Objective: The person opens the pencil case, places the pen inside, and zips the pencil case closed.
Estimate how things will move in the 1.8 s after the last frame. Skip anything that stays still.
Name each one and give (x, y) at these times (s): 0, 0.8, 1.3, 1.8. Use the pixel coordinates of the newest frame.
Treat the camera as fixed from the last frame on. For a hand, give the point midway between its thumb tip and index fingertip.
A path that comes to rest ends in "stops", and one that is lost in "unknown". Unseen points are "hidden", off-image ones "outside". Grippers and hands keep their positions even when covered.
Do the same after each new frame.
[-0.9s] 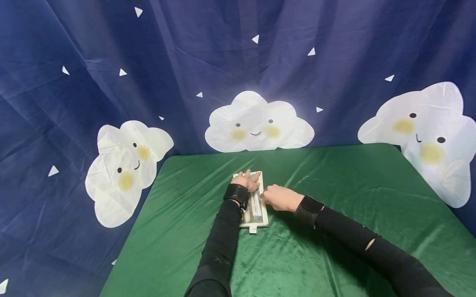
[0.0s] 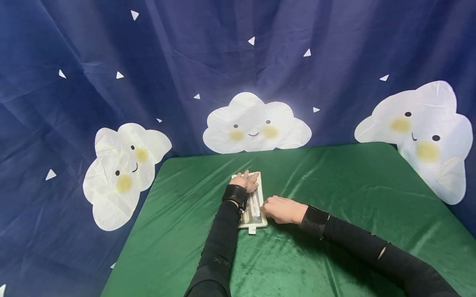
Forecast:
left hand: (257, 178) (257, 179) (247, 176) (172, 152)
right hand: (268, 218) (272, 230) (280, 217) (381, 162)

